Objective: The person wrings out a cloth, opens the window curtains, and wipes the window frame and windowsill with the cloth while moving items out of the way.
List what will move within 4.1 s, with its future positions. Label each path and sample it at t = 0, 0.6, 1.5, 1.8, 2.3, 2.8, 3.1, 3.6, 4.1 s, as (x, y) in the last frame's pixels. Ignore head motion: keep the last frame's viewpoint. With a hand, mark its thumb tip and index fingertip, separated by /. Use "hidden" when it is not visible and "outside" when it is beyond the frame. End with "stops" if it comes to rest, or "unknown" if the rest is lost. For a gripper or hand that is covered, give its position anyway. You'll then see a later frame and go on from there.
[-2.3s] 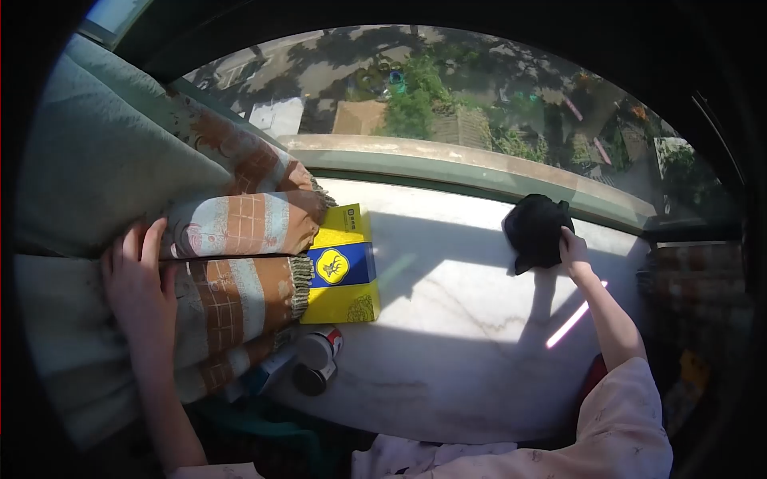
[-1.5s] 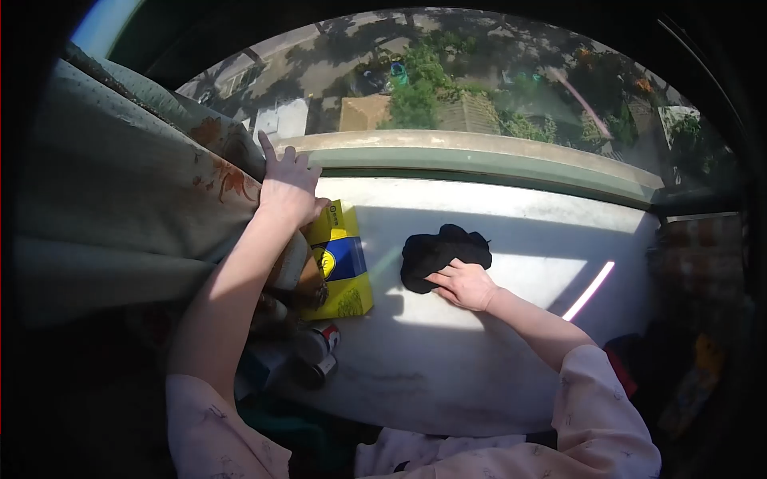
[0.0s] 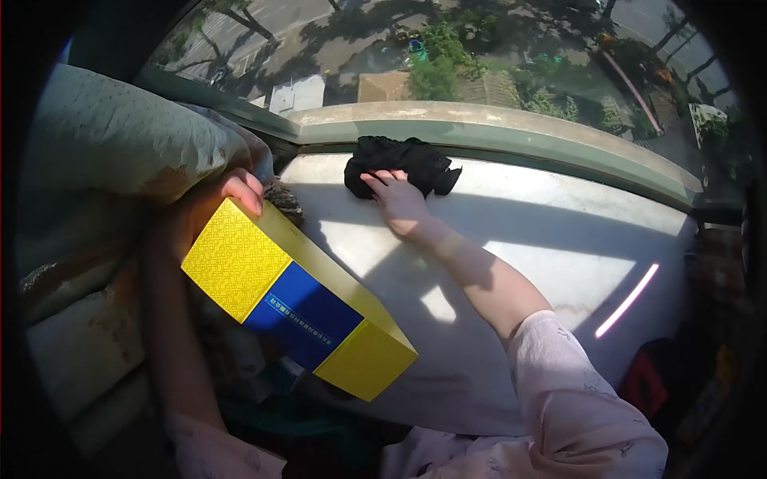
black cloth: (401, 163) (337, 159) (539, 178) (635, 241) (562, 213) (654, 277) (636, 238) (699, 279) (693, 292)
yellow box with blue stripe: (300, 302) (276, 319) (348, 200) (350, 198) (333, 191) (364, 180) stops
pale green curtain with orange fringed border: (132, 168) (158, 157) (169, 242) stops
left hand: (233, 246)/(258, 214) (191, 242)/(226, 224) (276, 210)/(291, 155) (289, 195)/(298, 176) (285, 159)/(273, 143) (533, 250)/(530, 236) (552, 286)/(541, 266) unknown
right hand: (379, 204)/(368, 184) (318, 190)/(304, 174) (525, 211)/(523, 196) (605, 249)/(615, 232) (540, 244)/(534, 219) (617, 276)/(636, 262) (615, 256)/(616, 229) (695, 271)/(700, 268) (696, 278)/(701, 284)

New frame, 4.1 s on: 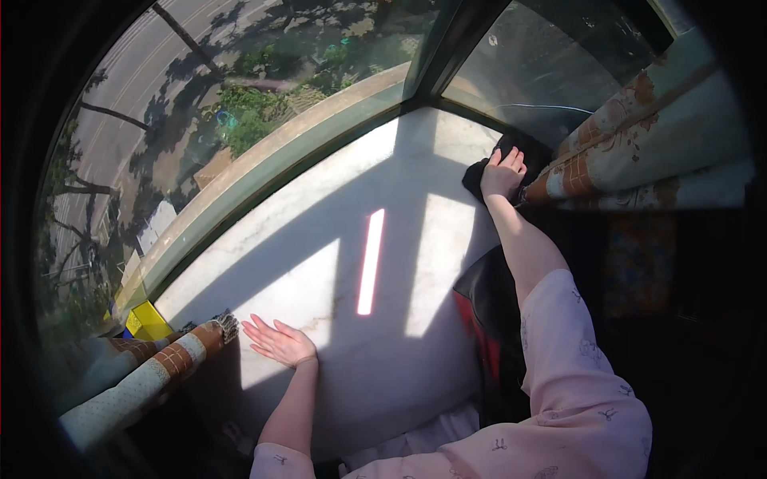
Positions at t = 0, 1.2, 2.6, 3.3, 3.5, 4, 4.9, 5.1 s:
black cloth: (506, 165) (270, 338) (237, 401) stops
yellow box with blue stripe: (146, 323) (146, 323) (146, 323) (146, 323) (146, 323) (154, 337) (231, 471) (273, 466)
pale green curtain with orange fringed border: (132, 383) (118, 390) hidden hidden (52, 347) (66, 338) (82, 350) (128, 346)
pale green curtain with orange fringed border: (635, 144) (564, 96) stops
left hand: (274, 321)/(251, 315) (141, 393)/(116, 390) unknown
right hand: (495, 151)/(513, 148) (277, 374)/(262, 356) (155, 420)/(131, 394) (95, 412)/(87, 384) (102, 387)/(91, 365) (154, 359)/(168, 336) outside/(247, 470) outside/(316, 477)

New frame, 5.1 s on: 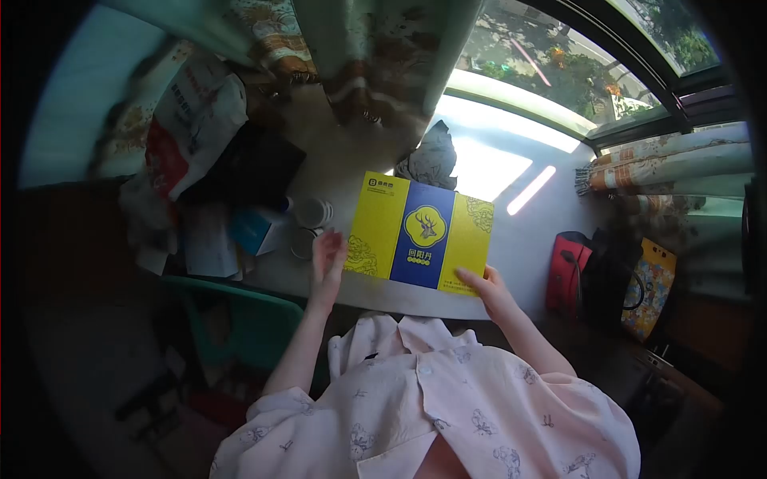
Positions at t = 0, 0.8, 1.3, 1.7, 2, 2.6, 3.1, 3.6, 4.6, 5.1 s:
yellow box with blue stripe: (421, 234) (440, 263) (467, 271) (455, 255) (456, 254) (449, 275) (449, 257) (370, 250) (115, 296) (186, 124)
white and red plastic bag: (192, 120) (192, 120) (192, 120) (192, 120) (192, 120) (192, 120) (192, 120) (192, 120) (154, 136) (221, 148)
left hand: (341, 241)/(336, 227) (402, 290)/(393, 287) (386, 264)/(412, 261) (413, 275)/(402, 267) (416, 272)/(411, 260) (374, 291)/(375, 286) (430, 273)/(399, 257) (311, 317)/(292, 288) (121, 357)/(130, 339) (141, 154)/(153, 162)
right hand: (458, 271)/(456, 262) (468, 303)/(477, 301) (530, 257)/(522, 248) (548, 193)/(533, 191) (548, 188)/(532, 185) (515, 311)/(505, 308) (478, 261)/(481, 254) (455, 218)/(438, 198) (166, 107)/(157, 104) (243, 221)/(215, 201)

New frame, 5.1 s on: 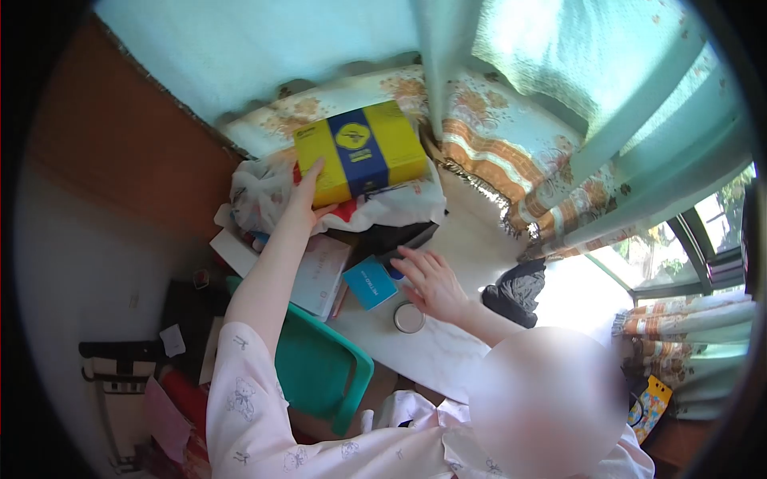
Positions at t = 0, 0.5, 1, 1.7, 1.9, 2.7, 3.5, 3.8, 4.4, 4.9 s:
black cloth: (516, 293) (518, 292) (462, 203) (443, 197) (449, 219) (486, 325) (421, 251) (377, 248) (454, 266) (486, 336)
black paper gift bag: (398, 237) (398, 237) (398, 237) (398, 237) (398, 237) (414, 246) (273, 295) (243, 338) (280, 326) (479, 245)
left hand: (316, 156)/(308, 168) (409, 318)/(405, 316) (423, 387)/(426, 389) (418, 375)/(418, 377) (427, 365)/(424, 363) (429, 257)/(457, 223) (330, 361)/(308, 354) (268, 416)/(263, 409) (266, 423)/(263, 411) (495, 262)/(506, 228)
right hand: (412, 290)/(400, 261) (510, 323)/(520, 300) (456, 220)/(464, 199) (438, 222)/(438, 206) (451, 251)/(448, 236) (501, 353)/(497, 344) (428, 261)/(419, 250) (382, 250)/(371, 243) (473, 272)/(464, 265) (503, 342)/(495, 336)

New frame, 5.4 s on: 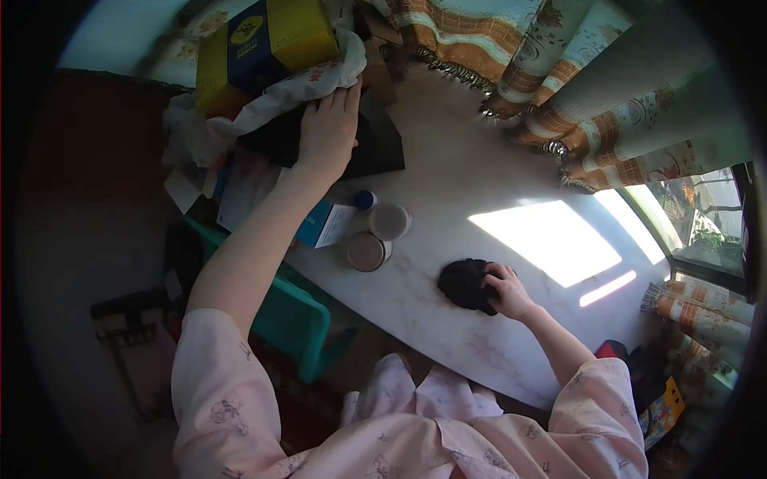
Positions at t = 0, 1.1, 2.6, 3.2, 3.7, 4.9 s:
plastic jar with white lid and red label: (389, 220) (439, 220) (444, 198) (448, 141) (407, 114) (407, 114)
jar with metal lid: (368, 251) (367, 252) (406, 239) (404, 169) (407, 188) (398, 86)
small blue and white carton: (325, 223) (325, 223) (325, 223) (325, 223) (325, 223) (306, 213)
left hand: (353, 138)/(360, 78) (387, 265)/(351, 241) (419, 250)/(381, 221) (418, 176)/(378, 152) (425, 194)/(383, 178) (316, 203)/(286, 218)
right hand: (493, 298)/(484, 287) (462, 193)/(443, 182) (436, 218)/(442, 167) (441, 161)/(448, 116) (418, 133)/(423, 85) (381, 216)/(371, 189)

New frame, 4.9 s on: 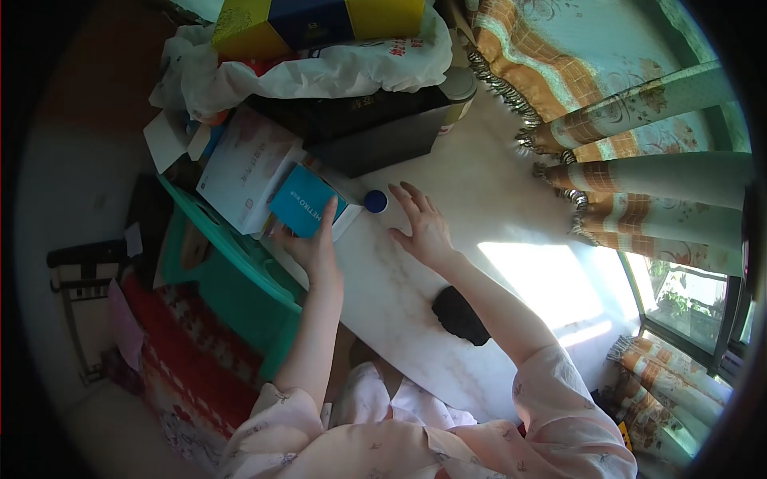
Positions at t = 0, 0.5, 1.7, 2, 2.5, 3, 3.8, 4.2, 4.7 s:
black cloth: (459, 316) (459, 316) (393, 311) (374, 217) (328, 272) (451, 355) (506, 272) (541, 347) (437, 296)
small white bottle with blue cap: (375, 201) (457, 163) (459, 164) (459, 164) (459, 164) (459, 164) (465, 161) (448, 182) (419, 217)
small blue and white carton: (312, 205) (310, 199) (324, 370) (320, 381) (326, 384) (319, 214) (275, 183) stops
left hand: (333, 200)/(287, 207) (338, 204)/(273, 203) (332, 403)/(281, 364) (324, 406)/(278, 368) (332, 418)/(282, 378) (336, 263)/(286, 205) (462, 180)/(482, 168) (397, 195)/(412, 184) (404, 312)/(397, 306)
right hand: (398, 228)/(396, 196) (448, 171)/(460, 151) (394, 304)/(386, 292) (358, 228)/(372, 205) (333, 293)/(318, 284) (453, 373)/(443, 369) (511, 271)/(520, 250) (550, 345)/(559, 333) (417, 331)/(419, 308)

